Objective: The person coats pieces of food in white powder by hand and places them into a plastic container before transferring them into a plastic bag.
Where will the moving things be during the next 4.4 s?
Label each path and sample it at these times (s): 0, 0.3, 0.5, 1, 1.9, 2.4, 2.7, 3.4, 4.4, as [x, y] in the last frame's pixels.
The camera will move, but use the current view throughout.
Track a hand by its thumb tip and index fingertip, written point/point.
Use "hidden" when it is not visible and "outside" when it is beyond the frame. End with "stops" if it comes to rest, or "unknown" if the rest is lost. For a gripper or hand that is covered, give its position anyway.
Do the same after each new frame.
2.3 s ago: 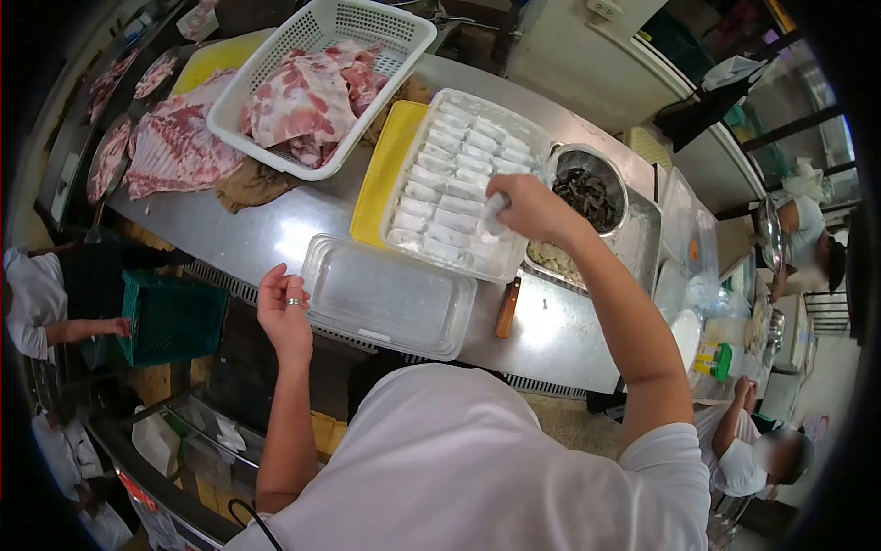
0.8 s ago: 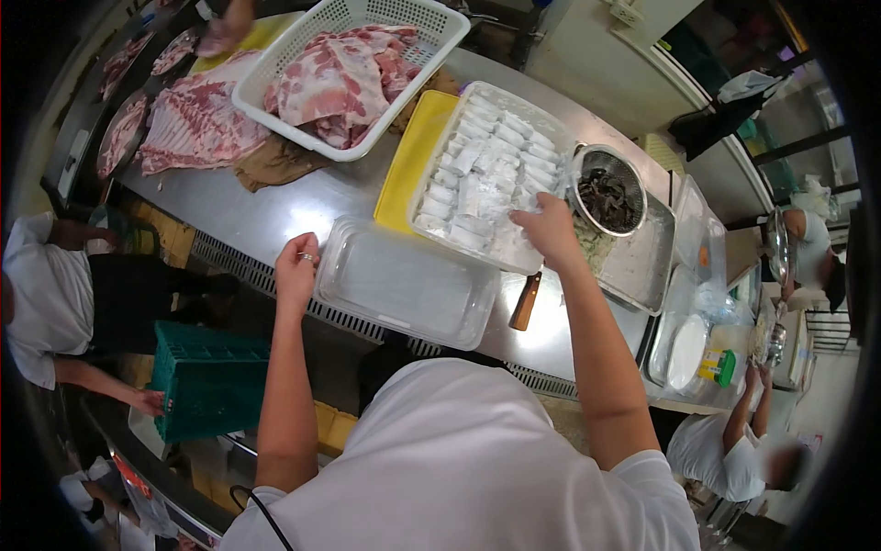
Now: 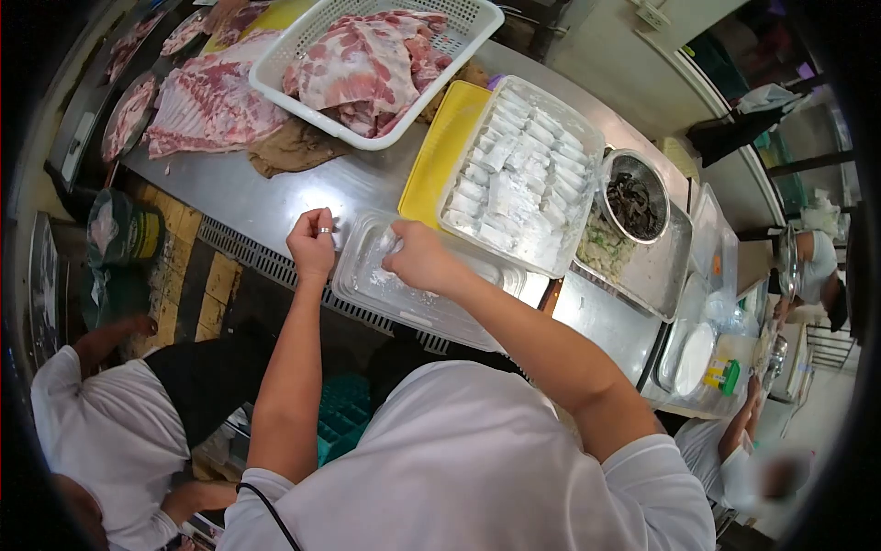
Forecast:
left hand: [326, 211]/[327, 212] [320, 216]/[322, 216] [299, 237]/[303, 237] [306, 272]/[312, 271] [307, 298]/[311, 294] [319, 297]/[319, 291] [331, 299]/[330, 292] stops
right hand: [389, 257]/[392, 237] [382, 251]/[386, 235] [391, 246]/[395, 230] [461, 281]/[453, 260] [461, 237]/[461, 225] [396, 278]/[396, 262] [438, 293]/[428, 276] [510, 229]/[510, 216] [540, 243]/[534, 228]

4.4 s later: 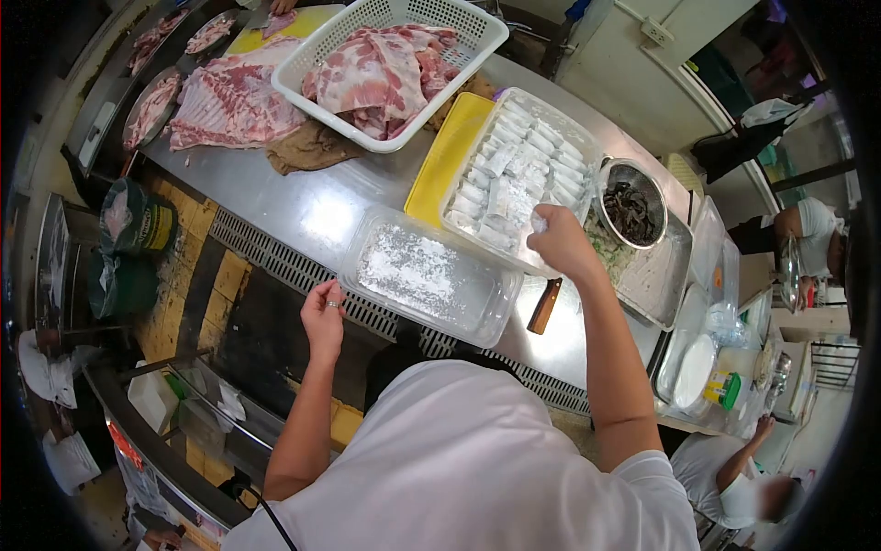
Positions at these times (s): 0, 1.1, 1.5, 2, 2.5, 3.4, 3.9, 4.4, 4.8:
white powdered food roll: hidden hidden hidden hidden hidden hidden [466, 239] [376, 281] [372, 282]
white powdered food roll: hidden hidden hidden hidden hidden hidden [467, 230] [371, 264] [367, 271]
right hand: [535, 241]/[530, 227] [513, 232]/[517, 218] [494, 216]/[504, 217] [543, 243]/[542, 229] [517, 227]/[527, 214] [526, 235]/[536, 214] [472, 245]/[472, 228] [391, 278]/[393, 257] [398, 286]/[376, 263]

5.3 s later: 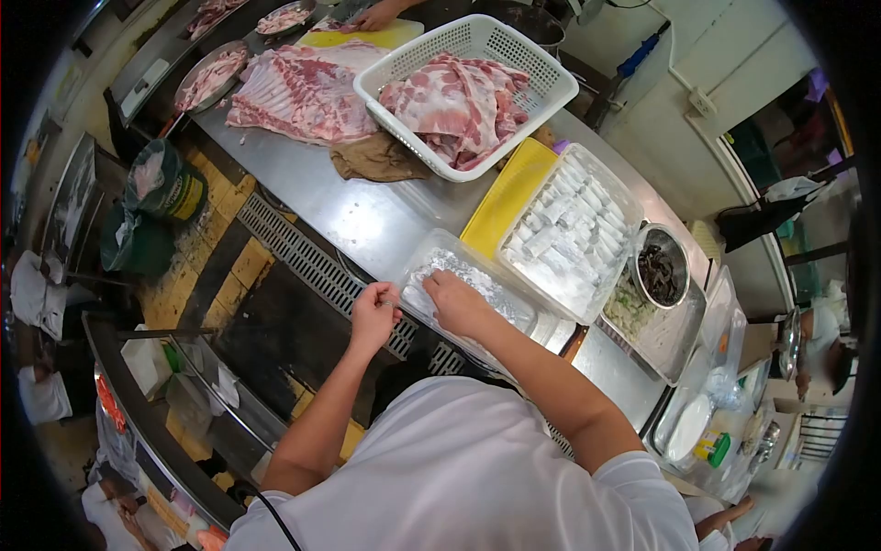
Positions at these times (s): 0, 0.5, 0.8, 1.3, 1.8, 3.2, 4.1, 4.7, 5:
white powdered food roll: hidden hidden hidden [553, 254] [547, 266] [570, 282] [438, 269] [430, 277] [432, 275]
white powdered food roll: hidden hidden hidden hidden hidden [574, 272] [439, 257] [437, 264] [439, 264]
left hand: [395, 291]/[396, 289] [390, 288]/[386, 286] [389, 281]/[381, 271] [450, 298]/[446, 289] [453, 307]/[450, 299] [441, 300]/[440, 296] [394, 292]/[379, 276] [396, 297]/[391, 288] [384, 294]/[373, 284]
right hand: [441, 310]/[427, 287] [452, 301]/[450, 282] [580, 271]/[581, 268] [564, 270]/[573, 258] [568, 277]/[566, 267] [572, 285]/[579, 274] [452, 279]/[443, 259] [452, 288]/[442, 263] [517, 256]/[519, 233]

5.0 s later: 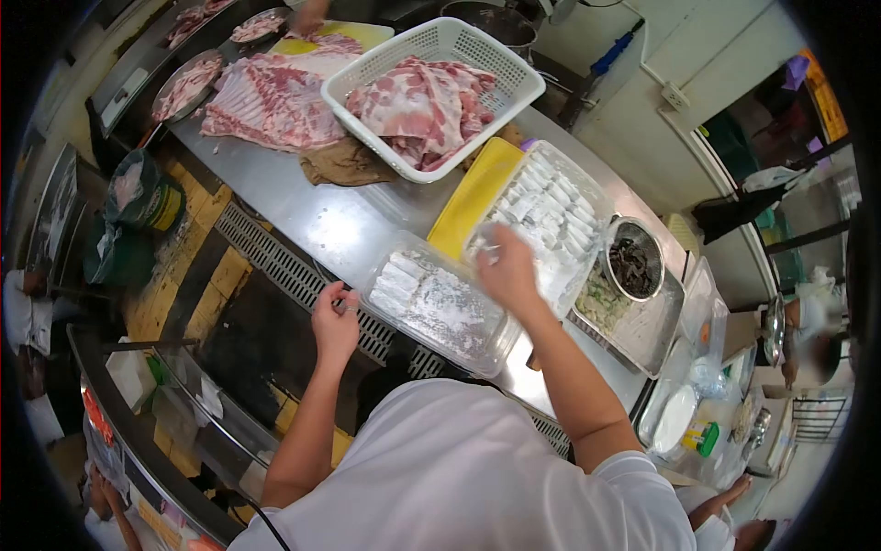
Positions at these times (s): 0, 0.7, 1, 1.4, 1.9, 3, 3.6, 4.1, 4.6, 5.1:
white powdered food roll: hidden [540, 250] [538, 264] [542, 257] [447, 280] [416, 255] stops
white powdered food roll: hidden hidden hidden hidden hidden hidden [537, 250] [541, 266] [534, 270] [467, 312]
white powdered food roll: hidden hidden hidden hidden hidden hidden hidden hidden [539, 259] [474, 296]
left hand: [352, 295]/[342, 286] [407, 301]/[402, 288] [409, 302]/[405, 289] [384, 299]/[380, 288] [361, 298]/[358, 288] [398, 304]/[396, 294] [401, 306]/[399, 297] [409, 301]/[408, 291] [391, 302]/[391, 293] [371, 292]/[369, 284]
right hand: [480, 253]/[482, 230] [539, 261]/[547, 249] [540, 278]/[544, 263] [542, 263]/[549, 248] [447, 291]/[446, 269] [528, 256]/[538, 244] [529, 264]/[542, 242] [539, 266]/[549, 259] [531, 268]/[534, 252] [473, 306]/[469, 291]

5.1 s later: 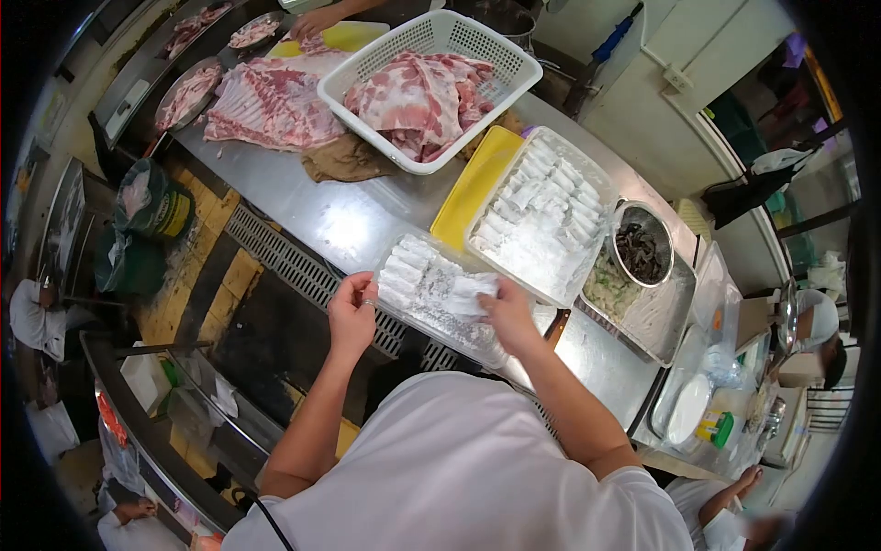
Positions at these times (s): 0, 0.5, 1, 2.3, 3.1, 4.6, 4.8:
white powdered food roll: [471, 302] [434, 317] [425, 316] stops
white powdered food roll: [476, 285] [441, 302] [433, 304] stops
white powdered food roll: hidden hidden hidden [540, 233] [533, 250] [442, 287] [440, 290]
white powdered food roll: hidden hidden hidden hidden [540, 239] [451, 274] [447, 275]
left hand: [373, 285]/[372, 277] [371, 294]/[359, 275] [374, 295]/[358, 279] [378, 304]/[378, 300] [378, 298]/[379, 293] [378, 306]/[379, 302] [379, 311]/[379, 307]
right hand: [476, 296]/[472, 281] [457, 330]/[447, 302] [450, 323]/[440, 302] [536, 249]/[547, 228] [529, 247]/[543, 237] [467, 308]/[453, 293] [462, 299]/[456, 277]

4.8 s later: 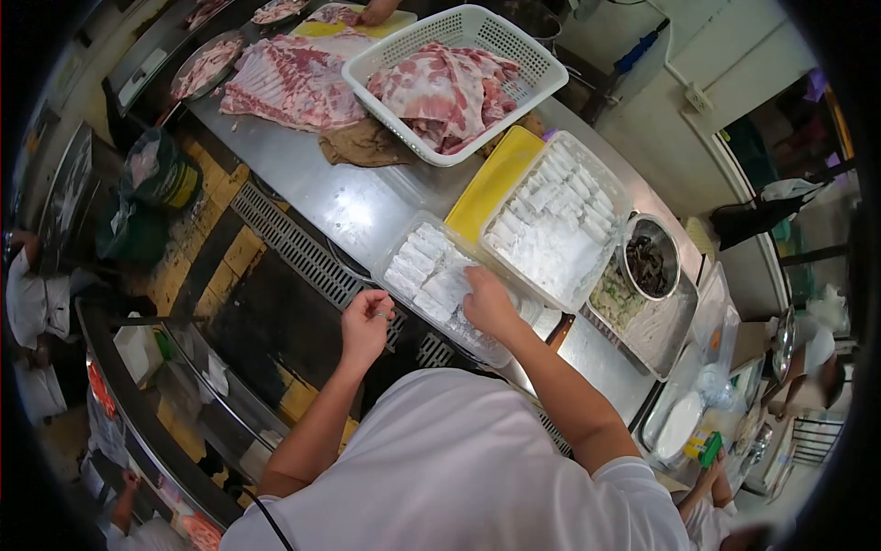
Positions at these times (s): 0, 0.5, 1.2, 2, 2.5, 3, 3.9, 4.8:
white powdered food roll: hidden hidden [589, 227] [567, 256] [561, 257] [502, 279] [490, 269] hidden
white powdered food roll: hidden hidden hidden hidden hidden hidden [581, 211] [609, 227]
left hand: [387, 300]/[387, 295] [398, 301]/[397, 302] [396, 300]/[396, 300] [408, 299]/[409, 300] [413, 294]/[413, 294] [407, 279]/[404, 277] [399, 254]/[397, 237] [535, 231]/[533, 198]
right hand: [471, 295]/[467, 272] [470, 294]/[471, 272] [575, 233]/[583, 220] [555, 259]/[563, 254] [560, 267]/[567, 256] [504, 282]/[516, 264] [553, 286]/[554, 272] [578, 244]/[583, 238]

